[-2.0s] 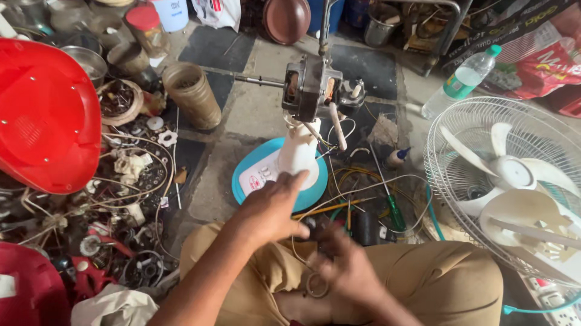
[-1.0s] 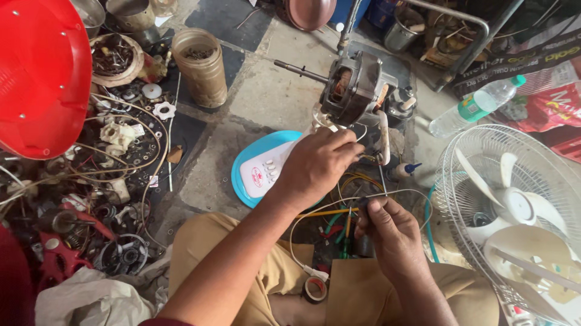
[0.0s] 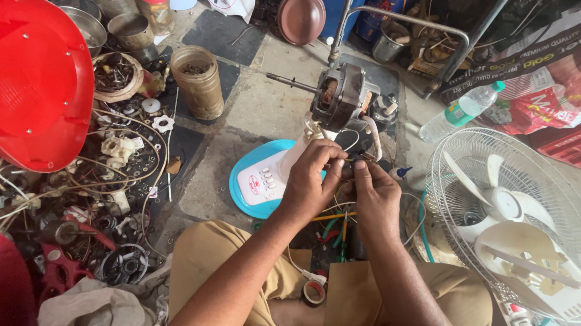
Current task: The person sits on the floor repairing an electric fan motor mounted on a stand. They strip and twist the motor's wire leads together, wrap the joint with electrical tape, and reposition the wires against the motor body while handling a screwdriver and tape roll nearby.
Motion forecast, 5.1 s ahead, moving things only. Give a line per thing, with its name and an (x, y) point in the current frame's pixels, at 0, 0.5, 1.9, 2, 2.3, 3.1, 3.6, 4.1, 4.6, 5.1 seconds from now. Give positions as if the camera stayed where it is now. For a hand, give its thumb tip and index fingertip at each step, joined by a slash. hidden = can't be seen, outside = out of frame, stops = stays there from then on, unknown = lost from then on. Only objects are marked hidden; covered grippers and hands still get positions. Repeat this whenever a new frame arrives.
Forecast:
black electrical tape roll: (313, 292) (313, 292) (313, 292) (313, 292) (313, 292) (311, 291) (339, 251) (377, 201) (356, 220) (330, 237)
white-sleeved motor wire leads: (356, 158) (355, 158) (353, 163) (354, 162) (356, 161) (341, 161) (333, 155) (359, 163) stops
left hand: (341, 162)/(342, 154) (341, 167)/(346, 157) (340, 165)/(341, 158) (343, 165)/(343, 159) (337, 181)/(350, 158) (321, 157)/(315, 153) (300, 144)/(299, 139) (311, 168)/(298, 149) (330, 207)/(322, 205) (312, 209)/(318, 225)
right hand: (360, 164)/(347, 166) (358, 166)/(346, 164) (358, 170)/(353, 172) (354, 172)/(350, 174) (353, 166)/(350, 169) (313, 311)/(308, 282) (329, 258)/(328, 248) (354, 212)/(354, 204) (331, 233)/(340, 227) (326, 237)/(327, 209)

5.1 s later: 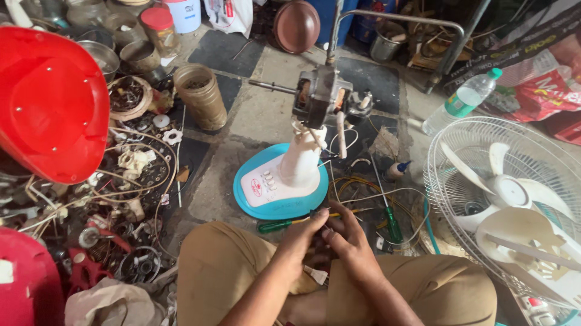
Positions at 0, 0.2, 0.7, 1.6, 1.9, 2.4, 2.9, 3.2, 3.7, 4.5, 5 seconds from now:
white-sleeved motor wire leads: (334, 155) (334, 155) (334, 155) (334, 155) (332, 151) (342, 154) (338, 153) (342, 153) (334, 152) (319, 142) (311, 147)
short strip of black tape: hidden (301, 208) (287, 196) (327, 209) (343, 213) (348, 173) (373, 162) (345, 168) (344, 164) (340, 162) (357, 162)
left hand: (316, 209)/(323, 225) (315, 206)/(318, 216) (299, 193)/(292, 198) (304, 260)/(337, 199) (322, 156)/(323, 142) (341, 164)/(341, 149) (337, 158)/(339, 151) (343, 159)/(341, 150) (339, 155)/(341, 147) (325, 146)/(320, 137) (311, 142)/(321, 137)
right hand: (331, 236)/(332, 209) (324, 234)/(331, 190) (298, 203)/(297, 205) (309, 265)/(306, 264) (349, 218)/(344, 222) (358, 178)/(348, 181) (378, 167)/(367, 180) (353, 174)/(349, 168) (353, 172)/(348, 162) (345, 167)/(344, 150) (364, 166)/(356, 158)

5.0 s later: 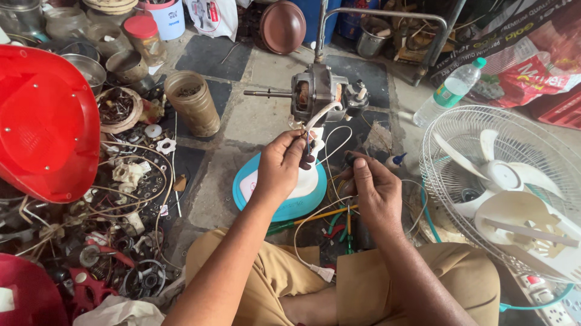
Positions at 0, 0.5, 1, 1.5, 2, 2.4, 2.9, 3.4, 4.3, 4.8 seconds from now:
white-sleeved motor wire leads: (308, 148) (315, 150) (323, 154) (322, 153) (326, 154) (325, 152) (330, 154) (339, 150) (345, 154) (346, 153)
short strip of black tape: (351, 158) (340, 148) (350, 154) (330, 153) (333, 156) (336, 157) (328, 157) (333, 155) (344, 156) (344, 156)
left hand: (304, 142)/(314, 136) (309, 153)/(311, 146) (329, 168)/(319, 153) (315, 158)/(314, 153) (323, 162)/(320, 149) (322, 160)/(317, 148) (326, 161)/(320, 155) (326, 155)/(327, 142) (337, 160)/(341, 151) (337, 158)/(343, 150)
right hand: (359, 162)/(350, 155) (346, 153)/(340, 154) (355, 157)/(348, 157) (335, 159)/(336, 154) (341, 158)/(337, 154) (352, 156)/(344, 161) (334, 158)/(337, 153) (339, 159)/(338, 156) (366, 160)/(351, 154) (352, 163)/(353, 152)

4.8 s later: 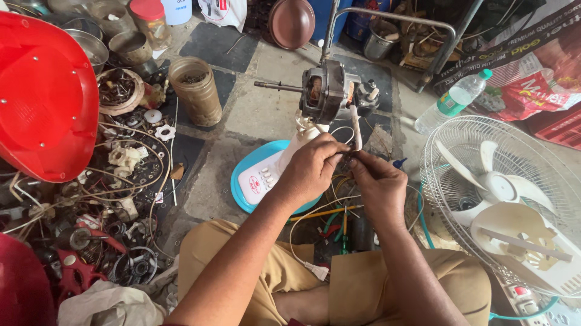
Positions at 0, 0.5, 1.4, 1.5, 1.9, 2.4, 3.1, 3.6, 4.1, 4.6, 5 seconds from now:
black electrical tape roll: hidden hidden hidden hidden hidden hidden (328, 259) (349, 232) (338, 243) (338, 218) (330, 217)
white-sleeved motor wire leads: (350, 153) (347, 153) (344, 154) (346, 153) (332, 146) (328, 146) (347, 148) stops
left hand: (340, 157)/(346, 150) (342, 157)/(343, 150) (336, 160)/(338, 152) (337, 166)/(337, 153) (325, 148)/(324, 146) (313, 143)/(309, 141) (281, 159)/(276, 133) (342, 213)/(331, 212) (336, 231)/(324, 224) (319, 208)/(311, 192) (312, 196)/(303, 203)
right hand: (354, 164)/(355, 153) (351, 152)/(352, 154) (344, 159)/(346, 161) (349, 159)/(346, 160) (374, 178)/(367, 171) (322, 311)/(316, 308) (326, 269)/(318, 258) (341, 246)/(344, 236) (330, 261)/(330, 226) (348, 219)/(328, 223) (332, 227)/(325, 225)

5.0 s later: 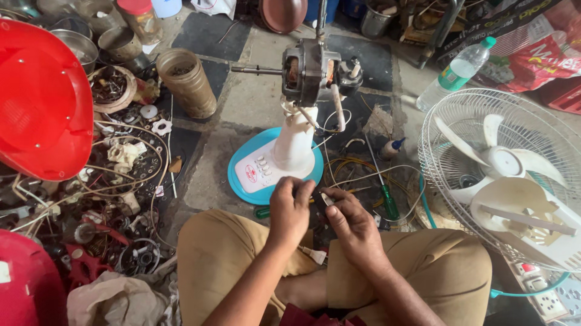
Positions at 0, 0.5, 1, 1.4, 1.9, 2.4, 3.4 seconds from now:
black electrical tape roll: (326, 201) (323, 209) (314, 243) (305, 277) stops
short strip of black tape: hidden (307, 191) (277, 178) (298, 188) (327, 202) (340, 133) (330, 134)
left hand: (310, 181)/(302, 189) (313, 189)/(313, 201) (277, 170)/(269, 179) (276, 223)/(276, 162) (319, 197)/(311, 145) (326, 139)/(321, 128) (315, 131)/(309, 122)
right hand: (330, 211)/(324, 210) (330, 203)/(328, 181) (289, 197)/(288, 199) (296, 253)/(292, 223) (337, 199)/(335, 204) (342, 135)/(338, 135) (333, 139)/(333, 139)

